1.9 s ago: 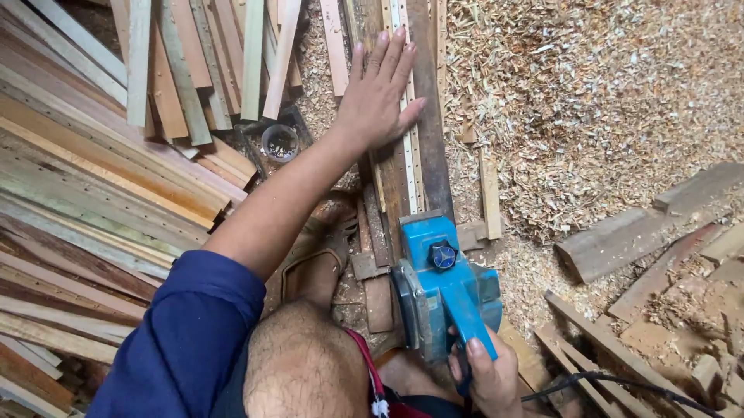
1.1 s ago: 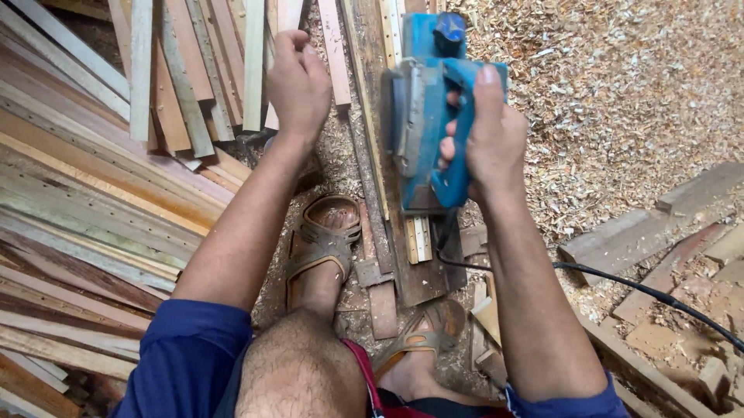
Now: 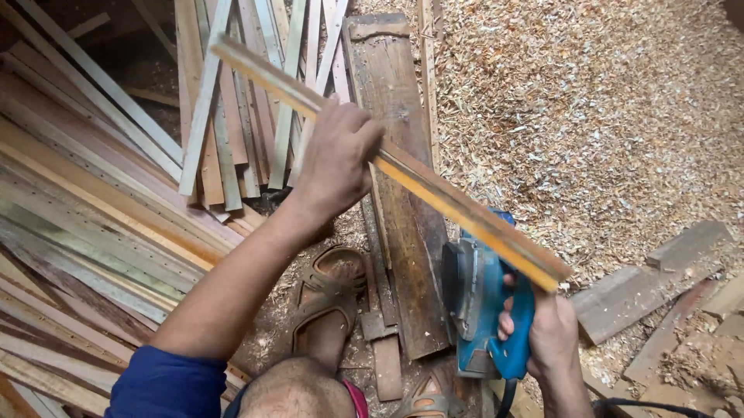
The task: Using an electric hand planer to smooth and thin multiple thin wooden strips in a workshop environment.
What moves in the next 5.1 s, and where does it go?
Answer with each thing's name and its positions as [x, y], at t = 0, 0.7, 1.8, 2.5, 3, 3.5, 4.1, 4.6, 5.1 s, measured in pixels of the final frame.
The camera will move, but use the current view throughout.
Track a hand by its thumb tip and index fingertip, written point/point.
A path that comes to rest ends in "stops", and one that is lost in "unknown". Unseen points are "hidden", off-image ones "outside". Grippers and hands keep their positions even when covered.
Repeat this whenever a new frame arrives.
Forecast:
blue electric hand planer: [488, 296] [469, 329] [427, 249] [407, 197] [381, 57] [454, 159] [491, 223] stops
bundle of thin yellow and pale wooden strips: [389, 160] [399, 177] [386, 177] [380, 162] [380, 162] [380, 162] [332, 171] [24, 209] [88, 198]
left hand: [376, 128]/[374, 149] [400, 163]/[415, 152] [375, 135]/[409, 110] [329, 117]/[355, 74] [297, 150]/[316, 100] [339, 146]/[345, 145] [340, 178]/[335, 160] [83, 209]/[58, 207] [89, 191]/[46, 175]
right hand: [542, 271]/[507, 283] [503, 362]/[478, 358] [450, 244]/[427, 261] [425, 177]/[410, 206] outside/[375, 35] [517, 97]/[470, 126] [529, 213]/[560, 207] [168, 295]/[165, 243] [193, 278]/[193, 251]

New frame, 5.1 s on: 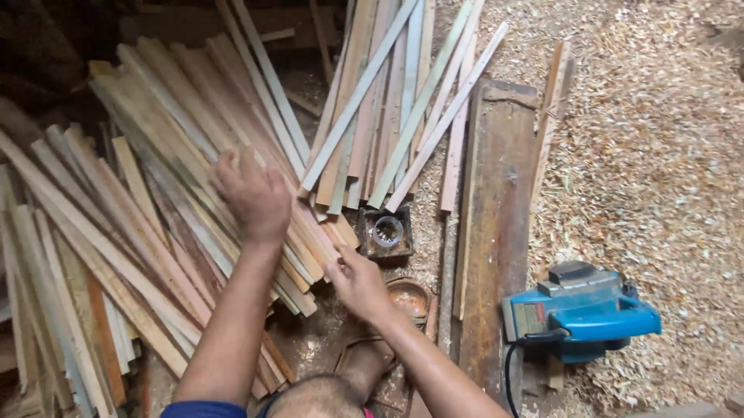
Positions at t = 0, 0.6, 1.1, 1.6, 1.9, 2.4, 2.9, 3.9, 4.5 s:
blue electric hand planer: [579, 313] [579, 313] [579, 313] [579, 313] [579, 313] [579, 313] [579, 313] [579, 313] [577, 294]
bundle of thin yellow and pale wooden strips: [277, 174] [288, 144] [288, 144] [288, 144] [288, 144] [288, 144] [288, 144] [288, 144] hidden
orange-brown wooden strip: [550, 122] [550, 122] [550, 122] [564, 132] [578, 119] [559, 133] [555, 139] [512, 199] [522, 219]
pink wooden strip with drilled edge: [457, 128] [474, 113] [479, 93] [491, 110] [488, 111] [479, 132] [483, 129] [496, 139] [496, 139]
pale pink wooden strip: [448, 117] [481, 95] [463, 99] stops
left hand: [271, 168]/[252, 147] [428, 169]/[416, 161] [458, 165]/[450, 162] [460, 173]/[460, 186] [455, 178]/[458, 191] [453, 185]/[455, 199] [453, 187]/[455, 201] [519, 238]/[515, 201] [528, 225]/[525, 191]
right hand: [320, 268]/[325, 244] [441, 197]/[470, 192] [442, 205]/[449, 195] [540, 204]/[543, 215] [580, 175]/[573, 176] [543, 186]/[544, 186] [530, 195]/[537, 193] [482, 289]/[498, 275] [690, 293]/[647, 283]

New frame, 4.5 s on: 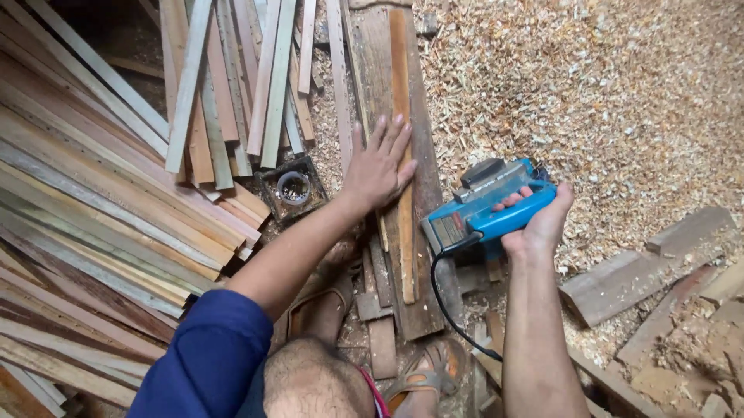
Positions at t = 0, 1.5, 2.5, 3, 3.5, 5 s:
blue electric hand planer: [491, 209] [426, 289] [432, 106] [434, 322] [406, 171] [505, 283]
orange-brown wooden strip: [403, 157] [413, 155] [410, 153] [418, 138] [404, 137] [388, 145]
left hand: [414, 160]/[406, 124] [411, 110]/[415, 103] [338, 114]/[352, 69] [410, 104]/[426, 86] [319, 79]/[333, 27] [431, 170]/[427, 167]
right hand: [569, 185]/[533, 186] [445, 318]/[430, 332] [468, 56]/[439, 93] [458, 372]/[443, 375] [427, 156]/[412, 186] [566, 253]/[527, 265]

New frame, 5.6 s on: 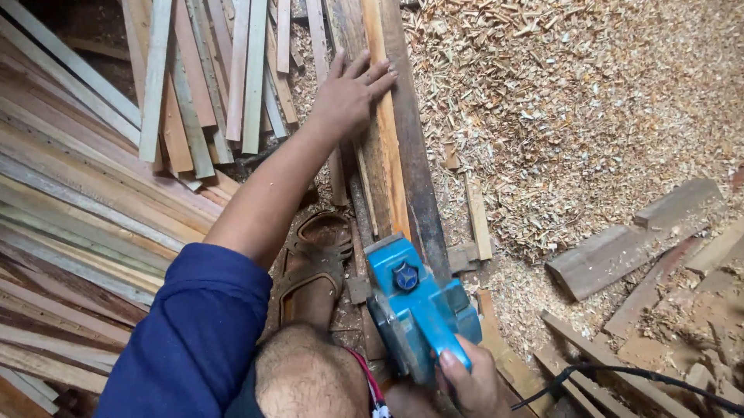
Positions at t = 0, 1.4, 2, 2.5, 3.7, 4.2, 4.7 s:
blue electric hand planer: [421, 311] [392, 204] [455, 243] [435, 285] outside [450, 173] [474, 194]
orange-brown wooden strip: [386, 122] [377, 110] [381, 146] [384, 141] [362, 128] [368, 137] [343, 122]
left hand: [372, 97]/[396, 72] [340, 82]/[377, 47] [384, 110]/[369, 102] [395, 109]/[385, 71] [264, 62]/[277, 44] [388, 132]/[355, 113] [360, 126]/[345, 110]
right hand: [445, 356]/[434, 359] [411, 202]/[399, 228] [493, 237]/[462, 250] [458, 325]/[438, 328] outside [505, 116]/[468, 142] [553, 173]/[508, 179]

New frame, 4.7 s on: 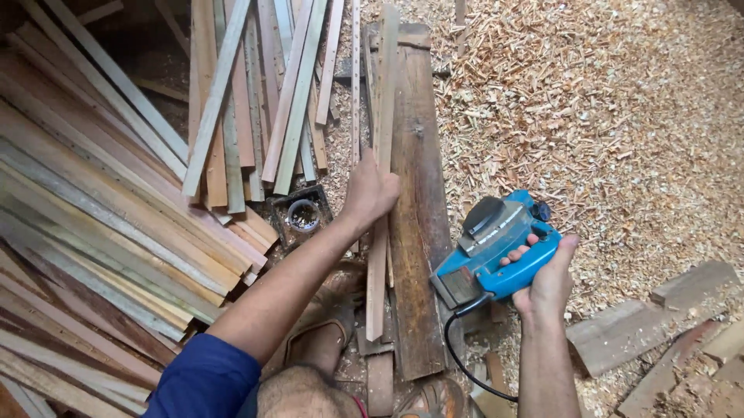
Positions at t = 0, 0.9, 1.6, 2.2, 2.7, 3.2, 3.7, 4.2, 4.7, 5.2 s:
blue electric hand planer: [498, 250] [505, 260] [505, 260] [505, 260] [505, 260] [505, 260] [505, 260] [506, 267] [499, 328] [444, 338]
orange-brown wooden strip: [381, 174] [209, 128] stops
bundle of drilled green, orange and pink strips: hidden [274, 107] [237, 160] [243, 152] [363, 224] [406, 236] [428, 231] [431, 232] [436, 221] [443, 207]
pale blue-grey wooden strip: [215, 98] [241, 61] [330, 136] stops
left hand: [397, 179]/[384, 164] [260, 148]/[245, 146] [281, 165]/[266, 159] [237, 138]/[239, 144] [390, 240]/[380, 235] [420, 261]/[390, 253] [435, 206]/[411, 169] [436, 188]/[414, 152] [437, 176]/[416, 143] [447, 176]/[423, 142]
right hand: [577, 236]/[533, 238] [335, 233]/[337, 227] [303, 235]/[306, 242] [314, 239]/[316, 235] [383, 311]/[378, 289] [399, 349]/[421, 323] [405, 319]/[427, 289] [582, 260]/[550, 262] [534, 343]/[500, 340] [474, 365]/[454, 375]

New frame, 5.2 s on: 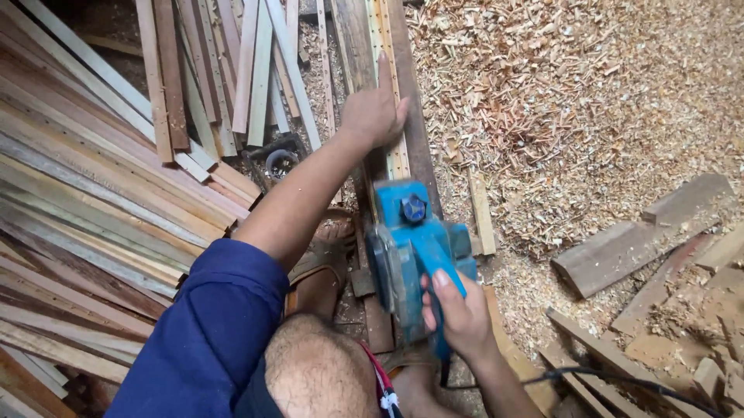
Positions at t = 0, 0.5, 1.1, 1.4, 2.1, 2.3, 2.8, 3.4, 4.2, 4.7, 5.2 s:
blue electric hand planer: [418, 261] [437, 312] [408, 190] [387, 77] [424, 255] [407, 184] outside [473, 225] [492, 277] [437, 276] [424, 210]
bundle of drilled green, orange and pink strips: [389, 104] [391, 127] [389, 123] [389, 123] [390, 105] [382, 115] [382, 115] [379, 118] [401, 151] [399, 130] [396, 116]
left hand: [411, 92]/[381, 55] [413, 96]/[382, 54] [323, 59]/[308, 39] [306, 70]/[295, 37] [370, 98]/[402, 74] [340, 64]/[362, 26] [284, 94]/[286, 37] [392, 111]/[366, 90] [401, 180]/[415, 167] [412, 129]/[417, 128] [407, 70]/[411, 61]
right hand: [441, 277]/[423, 290] [463, 350]/[448, 358] [435, 169]/[416, 201] [417, 8]/[397, 60] [454, 274]/[436, 291] [435, 165]/[417, 197] outside [525, 182]/[486, 198] [536, 268]/[498, 276] [470, 302]/[450, 313] [453, 199]/[428, 218]

